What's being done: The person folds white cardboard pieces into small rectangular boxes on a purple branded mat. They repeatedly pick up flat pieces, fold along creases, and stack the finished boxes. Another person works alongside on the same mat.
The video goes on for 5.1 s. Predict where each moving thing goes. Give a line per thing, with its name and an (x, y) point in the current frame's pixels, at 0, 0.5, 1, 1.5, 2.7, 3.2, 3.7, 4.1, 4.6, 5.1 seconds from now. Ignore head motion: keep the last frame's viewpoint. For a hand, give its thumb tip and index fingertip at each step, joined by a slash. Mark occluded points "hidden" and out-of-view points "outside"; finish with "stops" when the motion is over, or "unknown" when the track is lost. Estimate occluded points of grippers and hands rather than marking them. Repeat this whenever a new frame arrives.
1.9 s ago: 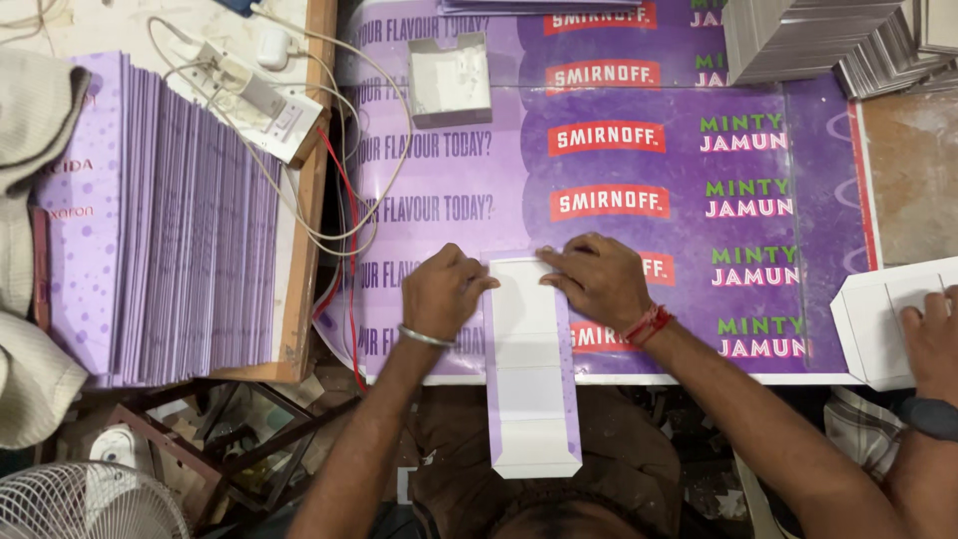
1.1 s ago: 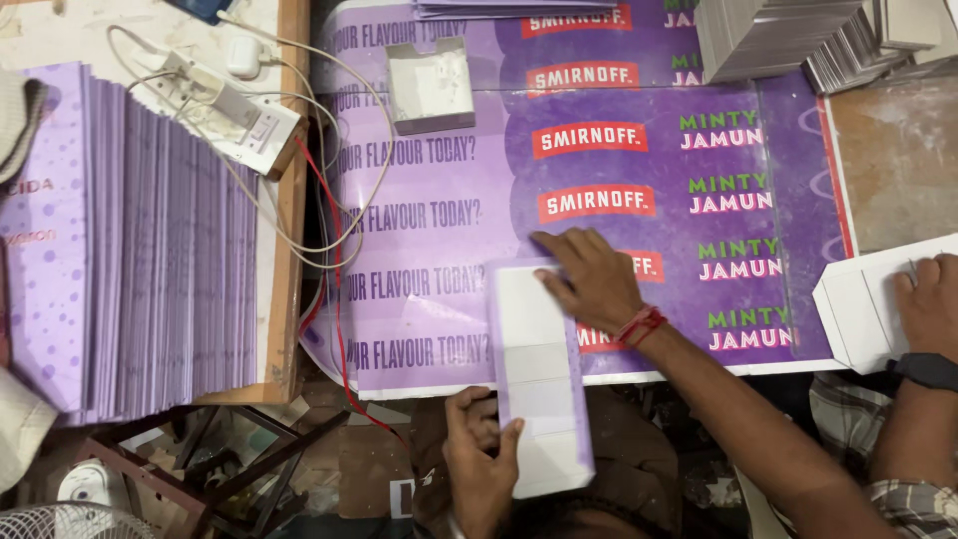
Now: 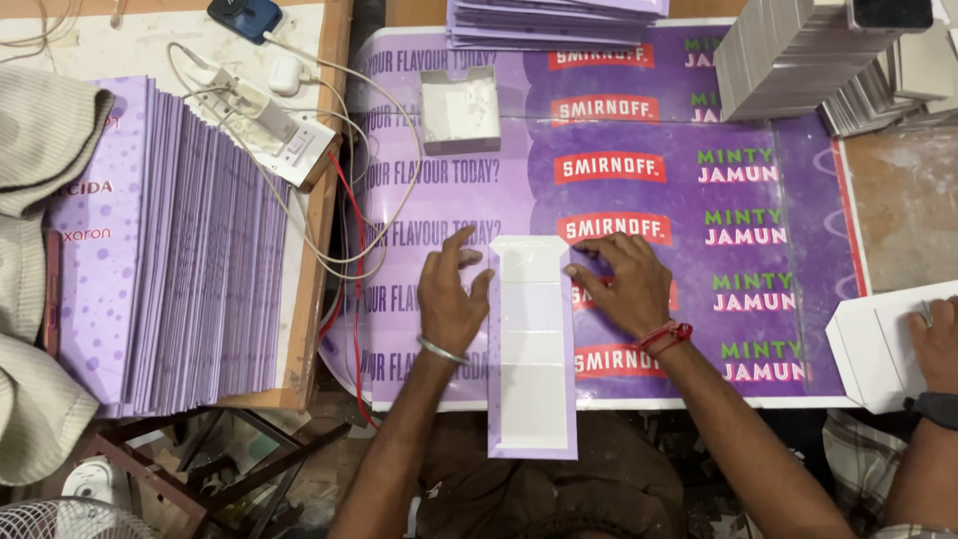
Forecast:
white cardboard panel with purple border: (531, 346) (533, 347) (536, 353) (542, 372) (576, 382) (623, 256) outside outside stops
white cardboard panel with purple border: (913, 341) (913, 341) (913, 341) (913, 341) (913, 341) (913, 341) (913, 341) (913, 341) (643, 309) (597, 340)
left hand: (493, 277)/(473, 232) (487, 255)/(464, 200) (509, 289)/(475, 240) (507, 297)/(505, 273) (564, 404)/(501, 343) (548, 273)/(521, 241) (563, 260)/(540, 242) (567, 257)/(542, 244) (546, 235)/(525, 222) (534, 350)/(524, 287)
right hand: (567, 274)/(582, 253) (561, 278)/(576, 253) (563, 282)/(575, 261) (553, 306)/(554, 268) (561, 359)/(573, 310) (649, 234)/(644, 242) outside (542, 44)/outside (595, 432)/(601, 331) (565, 434)/(550, 372)

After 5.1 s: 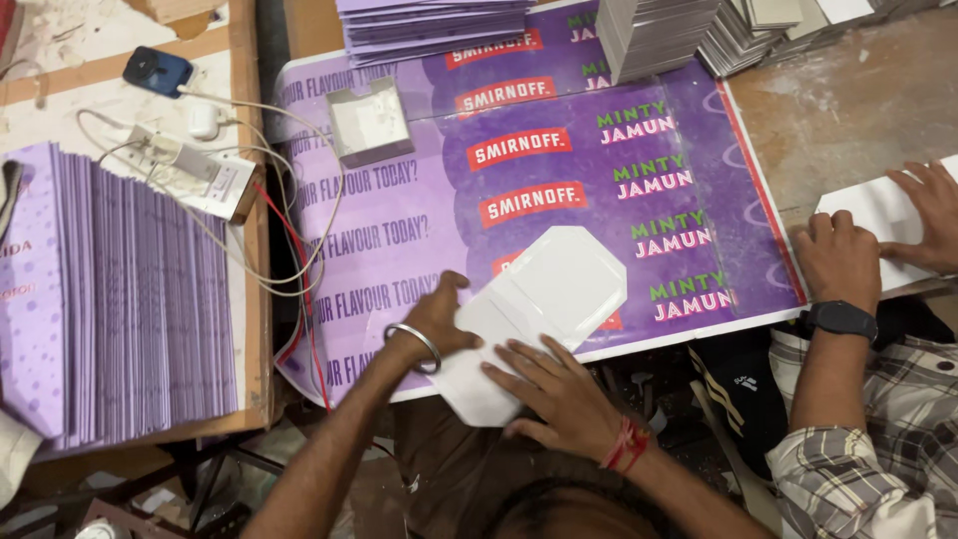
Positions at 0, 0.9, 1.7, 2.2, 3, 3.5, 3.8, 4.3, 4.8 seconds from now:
white cardboard panel with purple border: (527, 325) (510, 334) (504, 335) (497, 323) (499, 322) (491, 331) (491, 336) (495, 337) (498, 353)
left hand: (483, 347)/(466, 288) (440, 320)/(441, 304) (499, 342)/(435, 300) (476, 357)/(430, 324) (448, 370)/(439, 342) (440, 321)/(440, 292) (467, 360)/(434, 306) (522, 347)/(459, 293) (433, 386)/(409, 375)
right hand: (518, 422)/(489, 364) (529, 307)/(509, 275) (532, 300)/(516, 287) (492, 328)/(472, 273) (562, 288)/(568, 238) (532, 309)/(516, 275) (541, 305)/(515, 282) (537, 318)/(517, 285) (486, 338)/(485, 292)

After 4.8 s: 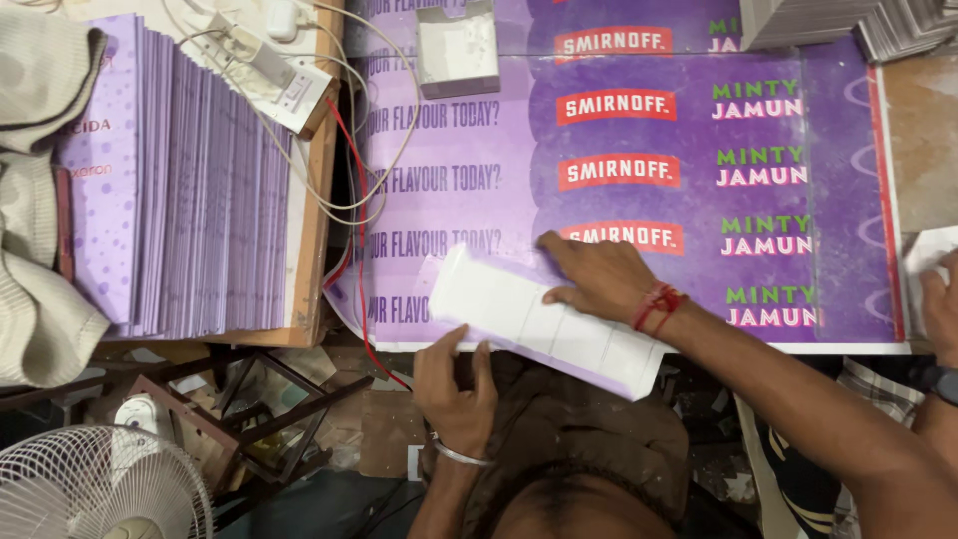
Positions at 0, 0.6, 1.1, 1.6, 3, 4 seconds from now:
white cardboard panel with purple border: (548, 322) (522, 349) (522, 337) (517, 330) (524, 346) (521, 338)
left hand: (483, 343)/(461, 328) (495, 271)/(480, 217) (506, 256)/(498, 191) (502, 250)/(513, 182) (515, 262)/(504, 236) (503, 386)/(479, 347)
right hand: (543, 306)/(550, 258) (562, 264)/(577, 237) (566, 259)/(586, 237) (563, 259)/(578, 230) (539, 259)/(550, 241) (547, 272)/(563, 219)

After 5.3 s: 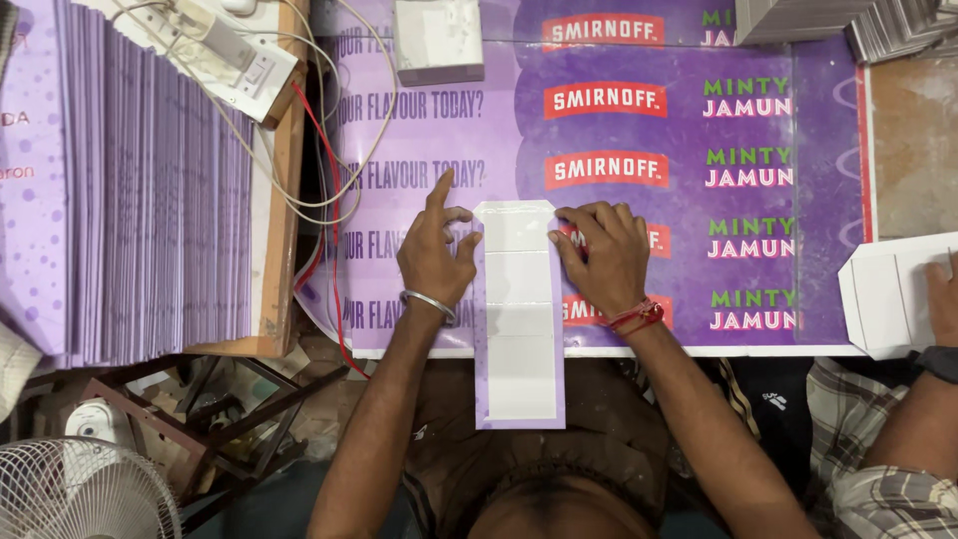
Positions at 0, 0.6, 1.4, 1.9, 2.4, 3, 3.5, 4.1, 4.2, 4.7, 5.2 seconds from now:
white cardboard panel with purple border: (518, 314) (533, 328) (548, 344) (548, 338) (567, 322) outside outside stops
left hand: (479, 239)/(449, 172) (520, 251)/(468, 187) (525, 258)/(507, 252) (520, 297)/(495, 265) (545, 352)/(517, 303) (546, 183)/(521, 143) (547, 197)/(519, 150) (543, 177)/(529, 160) (542, 176)/(532, 166) (532, 290)/(530, 286) (539, 296)/(535, 292)
right hand: (551, 236)/(560, 214) (543, 250)/(569, 191) (545, 269)/(551, 254) (563, 273)/(555, 256) (606, 278)/(632, 244) outside outside (578, 240)/(574, 229) (581, 272)/(576, 260) (575, 334)/(570, 324) (680, 320)/(680, 308)

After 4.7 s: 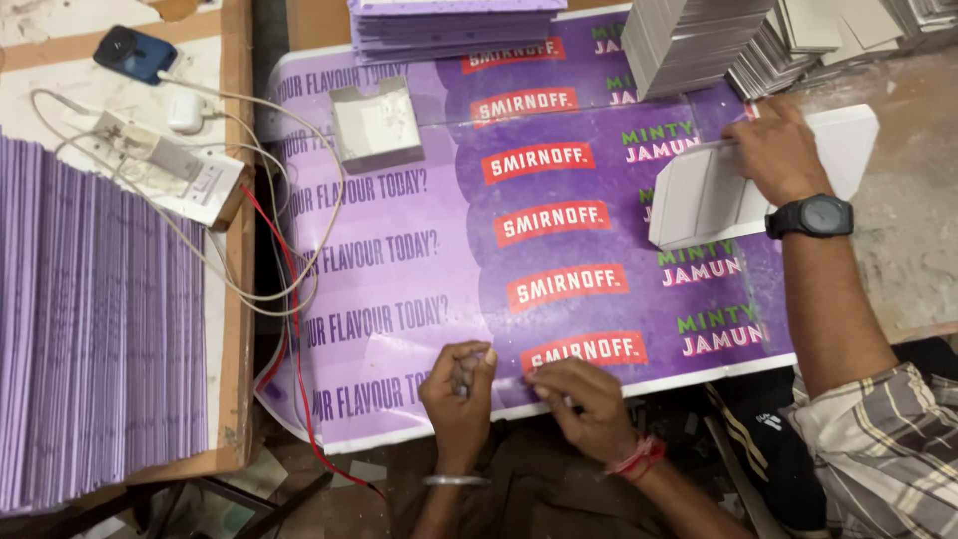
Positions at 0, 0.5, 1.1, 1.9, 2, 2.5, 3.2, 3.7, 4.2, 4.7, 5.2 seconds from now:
left hand: (490, 354)/(488, 351) (498, 358)/(494, 355) (536, 343)/(529, 342) (543, 347)/(538, 353) (544, 345)/(539, 350) (542, 345)/(538, 351) (543, 346)/(536, 350) (542, 344)/(536, 350) (541, 345)/(536, 349) stops
right hand: (541, 391)/(533, 381) (637, 359)/(634, 347) (616, 347)/(613, 338) (614, 331)/(615, 321) (614, 331)/(615, 321) (610, 329)/(610, 318) (606, 330)/(606, 319) (604, 328)/(604, 317) (603, 328)/(603, 318) stops

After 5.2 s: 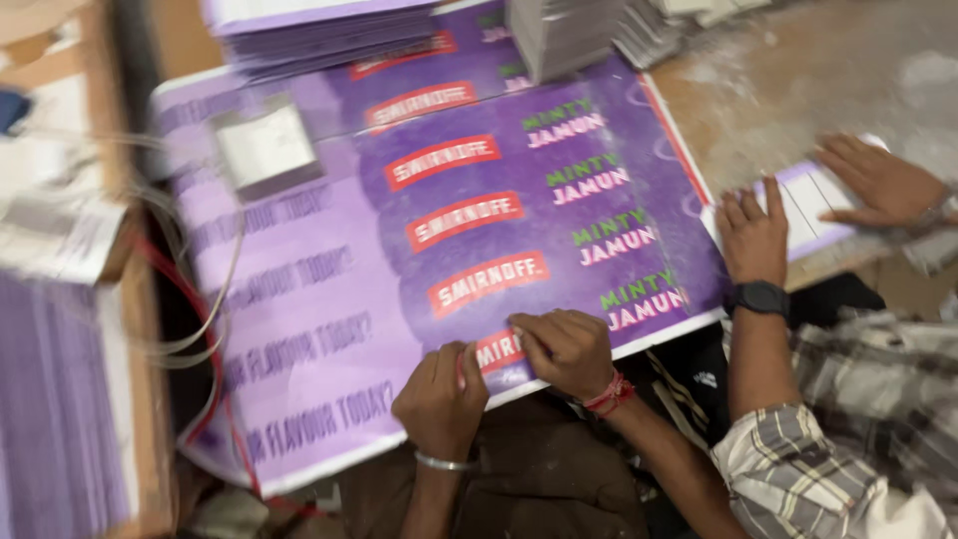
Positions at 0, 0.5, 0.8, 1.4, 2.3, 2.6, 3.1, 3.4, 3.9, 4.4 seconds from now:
left hand: (468, 343)/(464, 349) (473, 352)/(467, 364) (474, 357)/(467, 369) (476, 362)/(469, 372) (481, 354)/(472, 362) (461, 321)/(453, 314) stops
right hand: (522, 327)/(517, 319) (522, 331)/(519, 324) (520, 333)/(518, 328) (522, 324)/(520, 317) (511, 324)/(513, 312) (458, 320)/(450, 297) (441, 313)/(432, 299) stops

